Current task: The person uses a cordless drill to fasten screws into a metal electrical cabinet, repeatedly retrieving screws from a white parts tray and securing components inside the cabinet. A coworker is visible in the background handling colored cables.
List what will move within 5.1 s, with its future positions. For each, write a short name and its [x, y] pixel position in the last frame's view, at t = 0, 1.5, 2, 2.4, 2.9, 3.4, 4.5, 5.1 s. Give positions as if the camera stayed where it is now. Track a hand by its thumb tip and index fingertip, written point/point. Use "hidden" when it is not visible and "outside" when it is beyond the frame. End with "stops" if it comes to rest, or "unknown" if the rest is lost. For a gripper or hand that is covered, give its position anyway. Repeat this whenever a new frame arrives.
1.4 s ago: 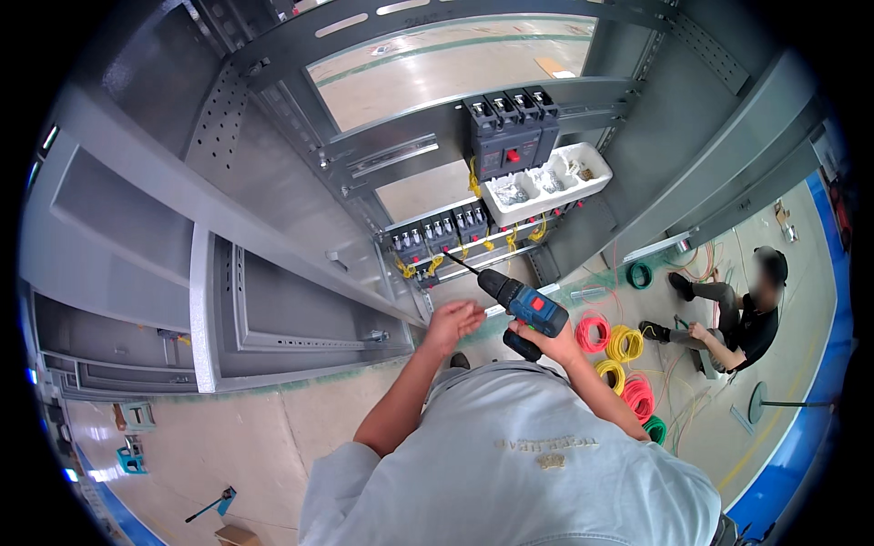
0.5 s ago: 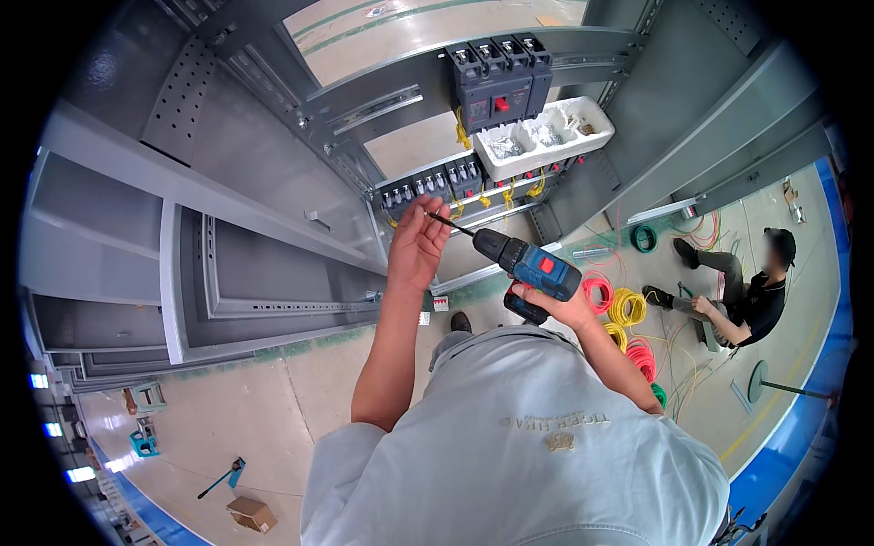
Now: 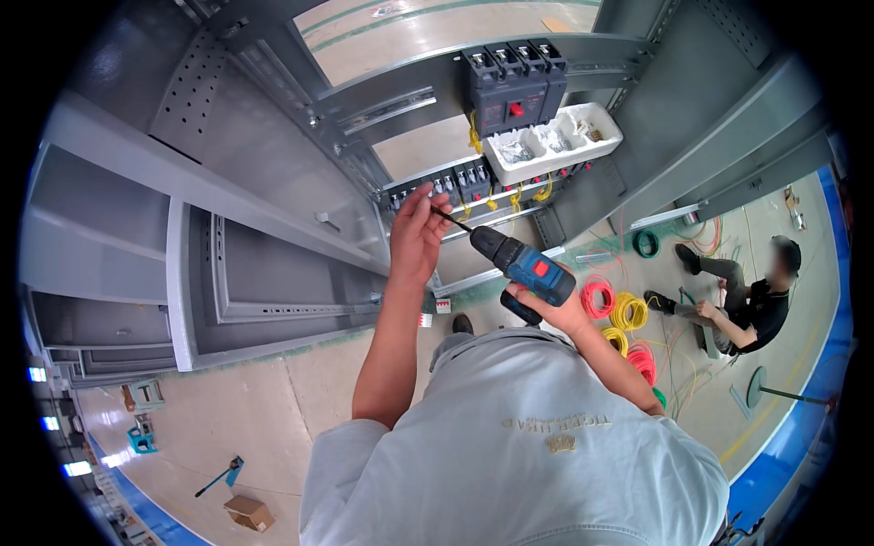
blue cordless drill: [526, 266] [411, 218] [408, 215] [406, 212] [432, 256] [581, 353] [608, 382] [600, 376]
left hand: [421, 200]/[429, 188] [370, 126]/[377, 120] [373, 130]/[383, 126] [379, 148]/[392, 143] [388, 172]/[403, 170] [459, 261]/[462, 264] [595, 265]/[591, 267] [569, 255]/[567, 250]
right hand: [514, 292]/[518, 273] [419, 228]/[422, 186] [416, 222]/[417, 185] [412, 223]/[415, 181] [441, 270]/[445, 223] [577, 365]/[584, 352] [604, 386]/[610, 384] [599, 378]/[605, 379]

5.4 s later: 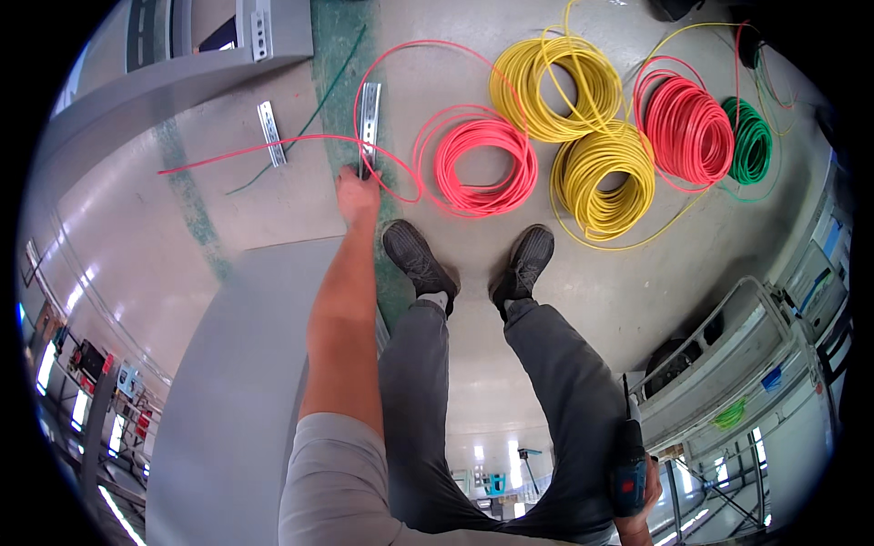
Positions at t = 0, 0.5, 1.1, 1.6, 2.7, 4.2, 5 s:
blue cordless drill: [627, 471] [636, 463] [608, 454] [647, 433] [662, 431] [677, 442] [693, 425]
long metal DIN rail: [369, 128] [250, 168] [327, 253] hidden hidden hidden hidden
left hand: [373, 175]/[356, 172] [277, 189]/[265, 201] [373, 278]/[378, 287] unknown
right hand: [621, 474]/[641, 450] [624, 472]/[649, 445] [603, 471]/[622, 442] [628, 450]/[649, 427] [642, 449]/[660, 427] [657, 463]/[679, 433] [671, 448]/[689, 420]

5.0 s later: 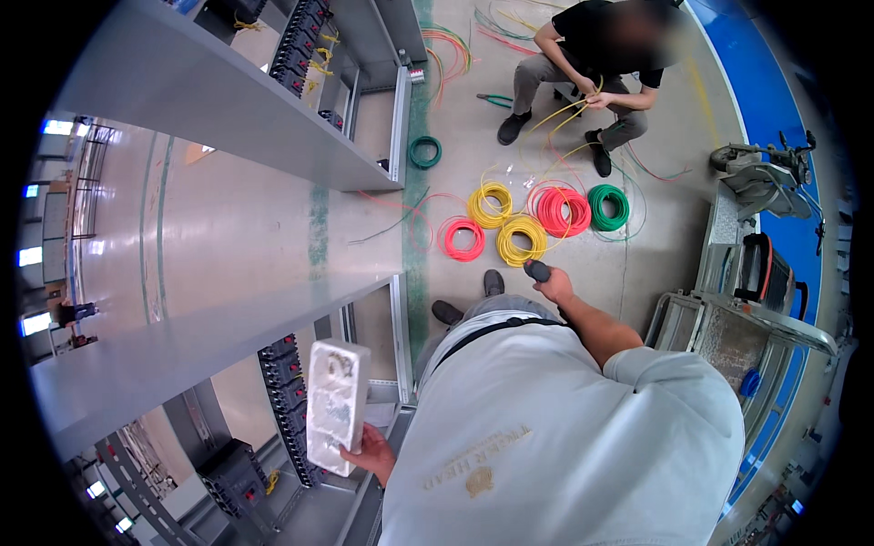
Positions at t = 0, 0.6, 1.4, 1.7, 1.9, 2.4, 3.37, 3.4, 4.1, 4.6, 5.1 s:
blue cordless drill: [538, 272] [467, 186] [522, 145] [500, 67] [500, 47] [499, 42] [442, 10] [441, 9] [448, 8] outside outside
white parts tray: [336, 407] [376, 283] [412, 110] [363, 45] [314, 33] [290, 34] [290, 13] stops
left hand: [336, 444]/[346, 424] [353, 329]/[367, 315] [373, 136]/[388, 139] [336, 59]/[351, 65] [300, 41]/[318, 50] [278, 39]/[294, 43] [314, 3]/[319, 9] outside/[311, 6] [298, 37]/[291, 40] outside/[294, 1] outside
right hand: [535, 286]/[539, 275] [470, 204]/[469, 181] [495, 116]/[498, 109] [501, 78]/[502, 71] [501, 56]/[504, 53] [504, 51]/[506, 48] [450, 15]/[444, 10] [450, 14]/[444, 9] [457, 14]/[455, 13] [442, 3]/[441, 1] outside

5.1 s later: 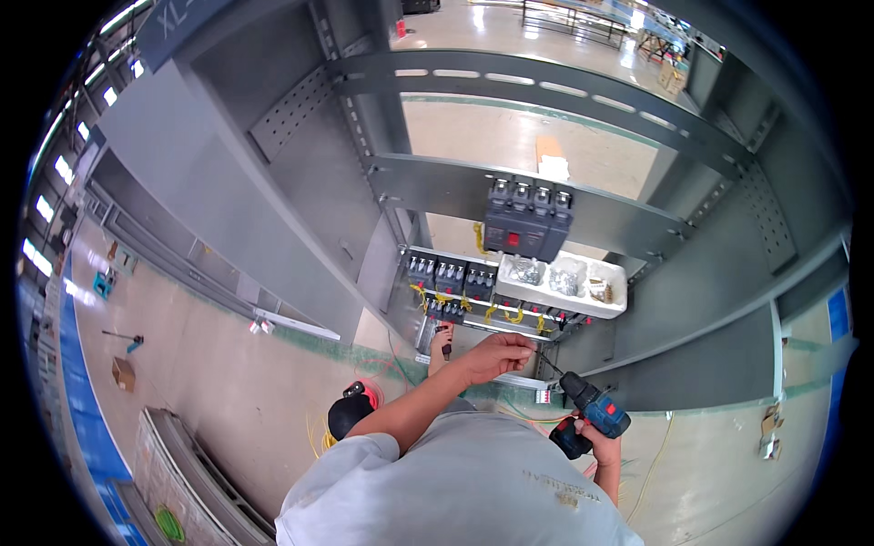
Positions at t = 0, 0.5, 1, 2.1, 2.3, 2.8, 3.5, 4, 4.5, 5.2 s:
blue cordless drill: [595, 405] [575, 395] [568, 400] [636, 374] [626, 374] [619, 388] [615, 399] [640, 431] [655, 430] [646, 389]
long metal DIN rail: hidden hidden hidden hidden outside outside [89, 231] [526, 362] [595, 264] [600, 221]
left hand: [525, 350]/[531, 348] [483, 351]/[493, 353] [472, 366]/[481, 366] [347, 208]/[353, 126] unknown
right hand: [577, 427]/[581, 411] [562, 419]/[562, 402] [558, 423]/[557, 407] [623, 406]/[608, 379] [612, 406]/[600, 376] [603, 414]/[593, 389] [596, 425]/[589, 394] [619, 451]/[621, 418] [632, 447]/[639, 411] [625, 395]/[629, 382]

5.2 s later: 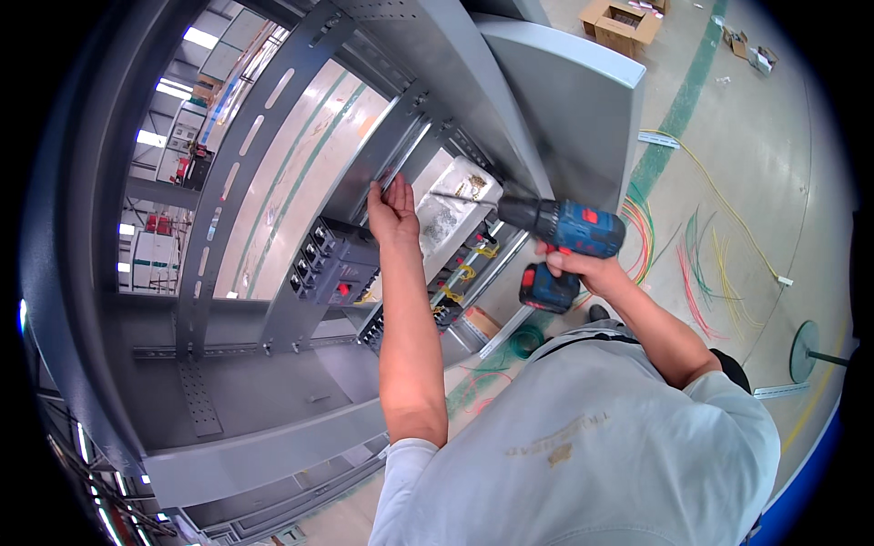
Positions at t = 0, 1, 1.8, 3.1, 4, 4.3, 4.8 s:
blue cordless drill: [567, 225] [510, 186] [506, 179] [501, 185] stops
right hand: [553, 257]/[546, 241] [499, 211]/[499, 201] [495, 204]/[495, 194] [492, 208]/[498, 186] stops

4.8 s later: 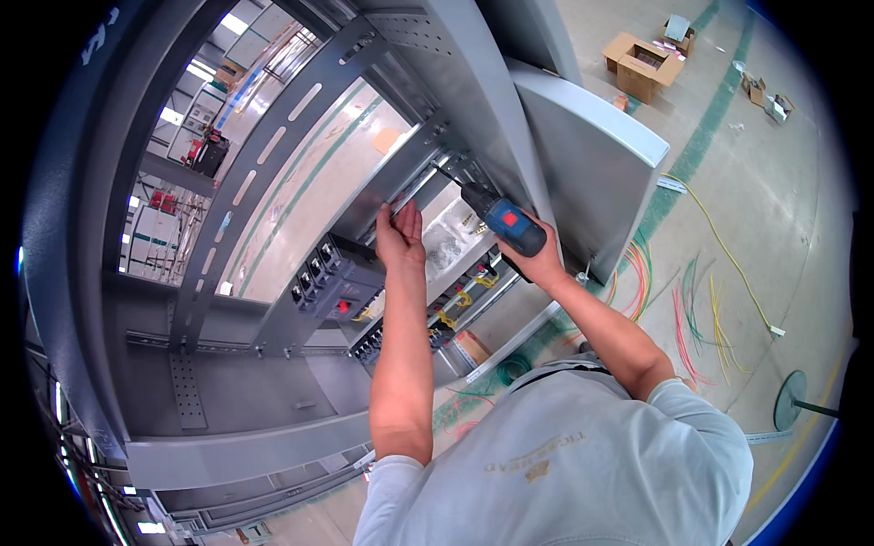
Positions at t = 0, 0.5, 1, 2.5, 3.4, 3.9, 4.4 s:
blue cordless drill: [505, 220] [513, 228] [523, 241] [552, 261] [569, 254] [579, 252] [584, 256]
long metal DIN rail: [411, 186] [419, 197] [417, 230] [426, 263] [457, 290] [450, 274] [434, 241]
left hand: [383, 206]/[394, 203] [387, 210]/[399, 207] [407, 224]/[403, 214] [420, 235]/[425, 233] [409, 244]/[443, 252] [428, 237]/[436, 240] [422, 219]/[419, 225]
right hand: [497, 240]/[504, 220] [504, 248]/[508, 231] [511, 267]/[510, 252] [539, 295]/[536, 279] [550, 287]/[545, 272] [562, 286]/[556, 268] [567, 289]/[559, 270]

